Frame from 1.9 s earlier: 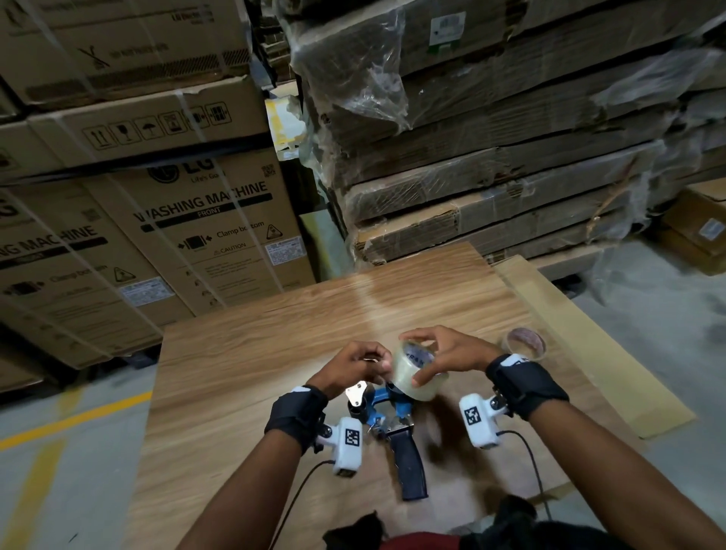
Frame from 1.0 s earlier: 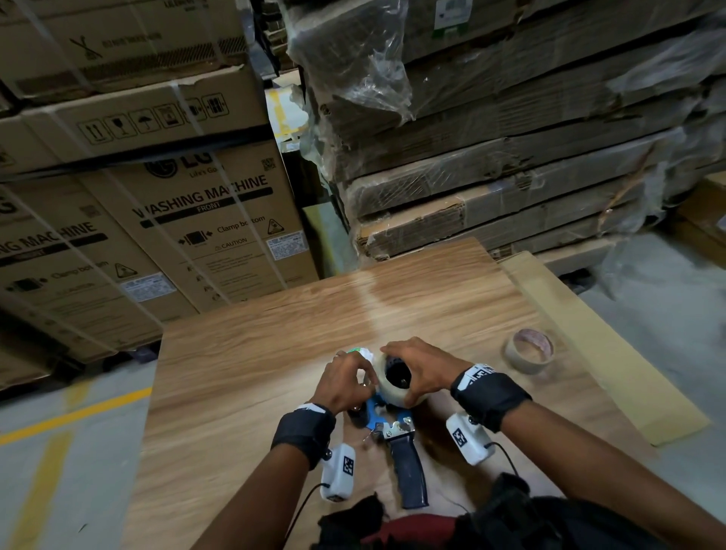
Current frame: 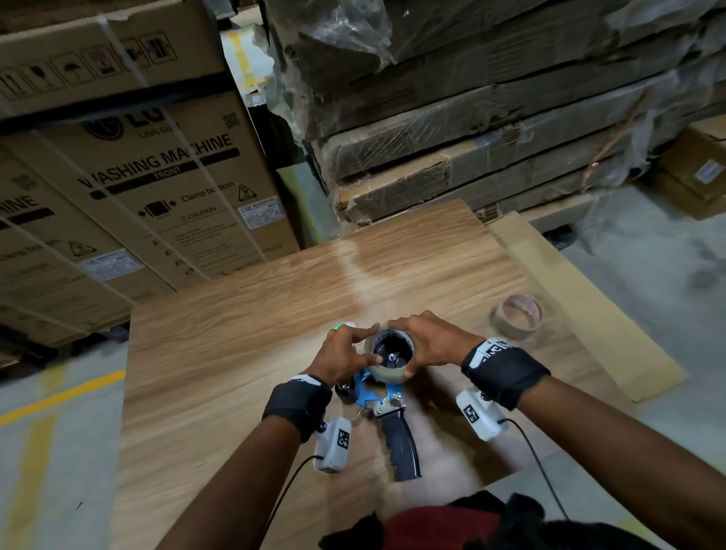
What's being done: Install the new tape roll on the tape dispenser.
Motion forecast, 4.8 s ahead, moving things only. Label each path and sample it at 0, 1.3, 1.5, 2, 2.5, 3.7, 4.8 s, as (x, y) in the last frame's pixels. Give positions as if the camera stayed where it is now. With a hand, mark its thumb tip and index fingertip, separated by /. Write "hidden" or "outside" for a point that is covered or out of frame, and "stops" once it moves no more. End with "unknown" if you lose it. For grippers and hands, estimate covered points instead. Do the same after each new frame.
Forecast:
clear packing tape roll: (391, 354) (393, 351) (393, 351) (393, 351) (393, 352) (393, 365) (399, 372)
left hand: (380, 361)/(374, 326) (379, 364)/(374, 332) (379, 364)/(376, 332) (383, 365)/(380, 332) (384, 365)/(381, 333) (384, 382)/(364, 373) (381, 389)/(377, 381)
right hand: (402, 377)/(386, 329) (408, 378)/(394, 327) (406, 380)/(391, 328) (406, 380)/(391, 329) (408, 380)/(394, 331) (392, 388)/(402, 336) (379, 432)/(393, 403)

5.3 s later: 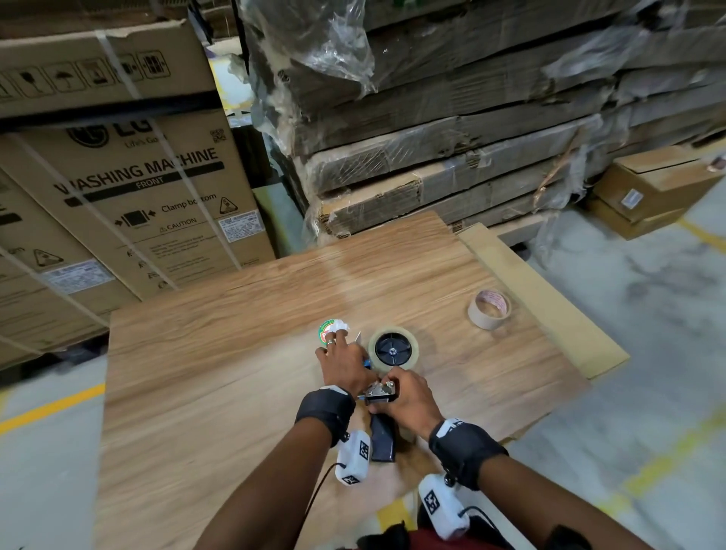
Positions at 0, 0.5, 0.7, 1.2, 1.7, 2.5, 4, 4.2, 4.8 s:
clear packing tape roll: (394, 349) (394, 349) (394, 349) (382, 348) (378, 346) (377, 344) (372, 343) (373, 344) (369, 350)
blue tape dispenser with black handle: (382, 390) (382, 390) (381, 391) (376, 387) (372, 384) (372, 383) (365, 382) (370, 380) (363, 373)
left hand: (375, 373)/(367, 360) (374, 375)/(371, 370) (374, 373)/(369, 366) (364, 373)/(361, 370) (343, 378)/(344, 366) (324, 379)/(338, 353) (327, 387)/(326, 386) (329, 385)/(331, 385) (320, 380)/(324, 375)
right hand: (367, 411)/(382, 389) (367, 415)/(384, 393) (367, 409)/(385, 389) (365, 409)/(384, 400) (367, 403)/(382, 395) (364, 405)/(389, 383) (370, 399)/(376, 365) (370, 400)/(399, 394) (364, 392)/(363, 398)

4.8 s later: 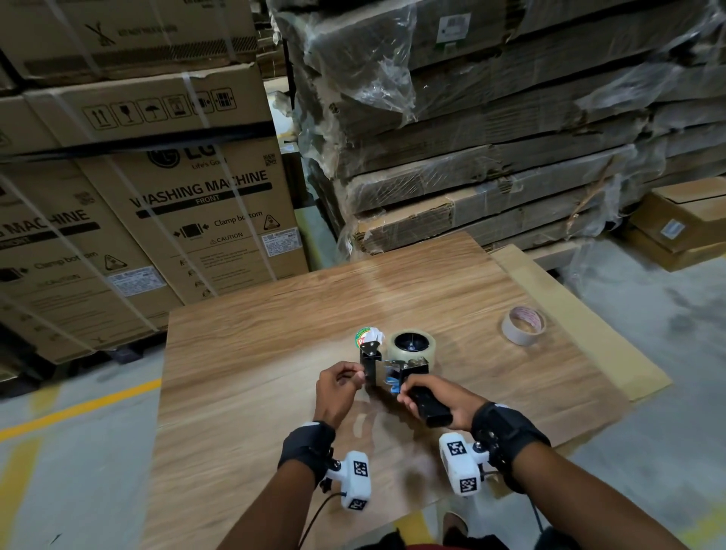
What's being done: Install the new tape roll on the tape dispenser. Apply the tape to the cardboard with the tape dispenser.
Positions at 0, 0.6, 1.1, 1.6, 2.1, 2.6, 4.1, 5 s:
clear packing tape roll: (412, 347) (413, 347) (413, 343) (409, 344) (418, 344) (427, 344) (420, 319) (386, 364)
blue tape dispenser with black handle: (403, 372) (402, 366) (403, 363) (400, 364) (407, 368) (417, 374) (411, 362) (390, 407)
left hand: (359, 380)/(363, 375) (352, 360)/(357, 362) (360, 347)/(359, 353) (348, 341)/(350, 346) (351, 351)/(354, 341) (375, 385)/(377, 369) (365, 376)/(371, 377) (354, 401)/(364, 392)
right hand: (402, 392)/(401, 397) (408, 375)/(409, 379) (408, 370)/(408, 374) (407, 371)/(408, 376) (412, 378)/(414, 381) (417, 390)/(418, 394) (408, 388)/(413, 394) (387, 420)/(395, 423)

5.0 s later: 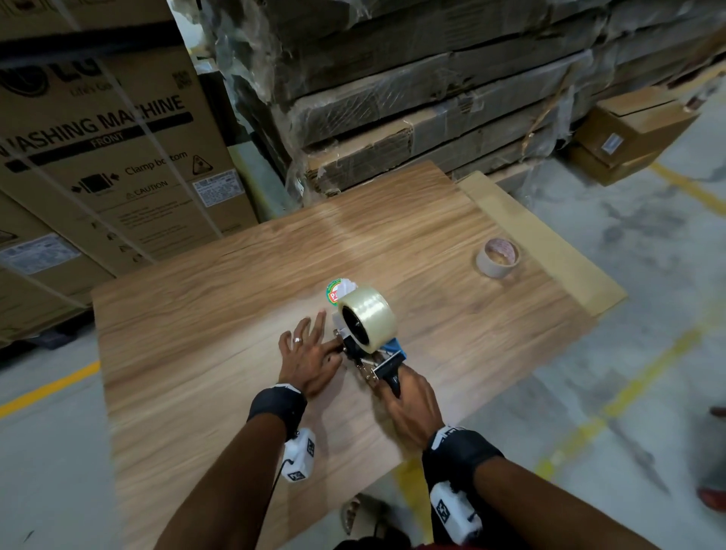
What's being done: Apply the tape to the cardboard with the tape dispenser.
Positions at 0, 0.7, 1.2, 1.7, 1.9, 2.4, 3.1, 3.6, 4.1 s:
clear packing tape roll: (368, 318) (370, 333) (381, 353) (381, 353) (382, 354) (398, 378) (406, 389) (413, 402) (428, 423)
blue tape dispenser with black handle: (377, 362) (384, 378) (396, 398) (398, 399) (399, 400) (416, 428) (423, 439) (434, 452) (448, 476)
left hand: (336, 359)/(344, 347) (339, 356)/(344, 350) (344, 361)/(346, 336) (356, 390)/(355, 366) (357, 389)/(353, 364) (364, 392)/(359, 360) (389, 437)/(372, 397) (390, 436)/(373, 396) (390, 440)/(386, 415)
right hand: (376, 377)/(384, 377) (381, 399)/(396, 403) (396, 425)/(412, 430) (393, 421)/(407, 427) (396, 424)/(409, 427) (416, 457)/(428, 460) (422, 466)/(429, 474) (433, 485)/(438, 486) (449, 512)/(454, 516)

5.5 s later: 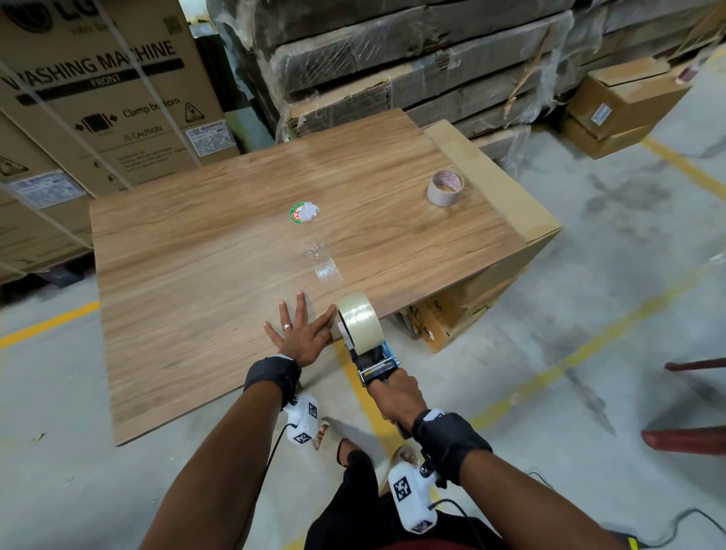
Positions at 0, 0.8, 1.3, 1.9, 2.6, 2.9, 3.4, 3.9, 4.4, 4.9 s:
clear packing tape roll: (361, 322) (352, 328) (352, 339) (407, 327) (427, 234) (410, 204) (387, 170) (364, 152) (344, 146) (333, 138)
blue tape dispenser with black handle: (374, 362) (371, 367) (382, 371) (420, 367) (409, 286) (387, 241) (366, 202) (346, 182) (328, 175) (317, 170)
left hand: (329, 329)/(333, 309) (330, 331)/(331, 313) (337, 334)/(334, 310) (330, 334)/(333, 311) (326, 306)/(310, 284) (327, 250)/(316, 222) (312, 208)/(302, 181) (294, 183)/(283, 165) (283, 182)/(280, 167) (278, 178)/(279, 168)
right hand: (369, 387)/(375, 392) (369, 394)/(377, 390) (383, 397)/(395, 394) (425, 396)/(435, 406) (402, 310)/(403, 313) (376, 262)/(374, 268) (354, 221)/(355, 227) (334, 203)/(336, 210) (317, 196)/(318, 202) (306, 189)/(307, 199)

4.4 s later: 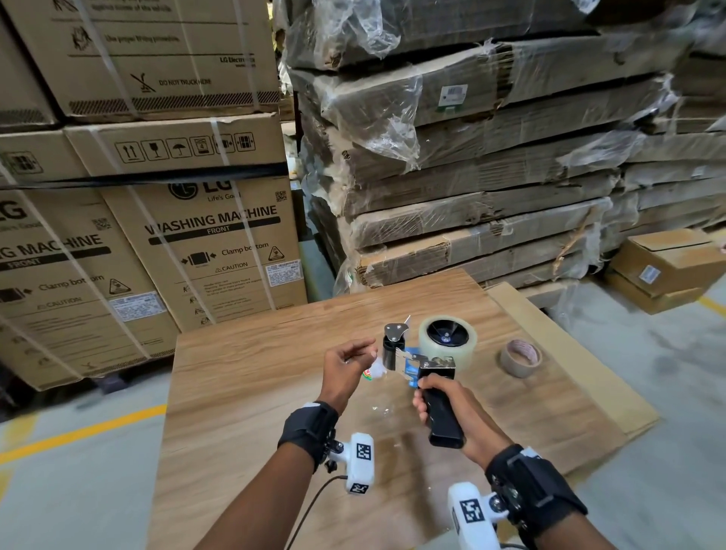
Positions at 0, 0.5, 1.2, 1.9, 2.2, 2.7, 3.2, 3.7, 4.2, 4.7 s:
clear packing tape roll: (447, 339) (435, 330) (436, 304) (449, 293) (446, 294) (437, 302) (436, 300) (425, 288) (407, 286) (405, 292)
blue tape dispenser with black handle: (429, 365) (417, 357) (418, 325) (433, 310) (431, 308) (432, 321) (428, 319) (417, 306) (401, 307) (401, 317)
left hand: (375, 357)/(374, 342) (369, 350)/(372, 342) (372, 315)/(379, 317) (386, 304)/(389, 304) (385, 301)/(388, 300) (384, 311)/(390, 310) (380, 313)/(383, 311) (360, 313)/(365, 308) (346, 322)/(350, 318) (341, 332)/(347, 326)
right hand: (417, 386)/(416, 391) (405, 376)/(404, 384) (410, 340)/(410, 344) (427, 320)/(426, 324) (428, 318)/(428, 322) (434, 331)/(436, 337) (433, 329)/(433, 334) (414, 319)/(416, 321) (398, 321)/(401, 326) (397, 333)/(401, 337)

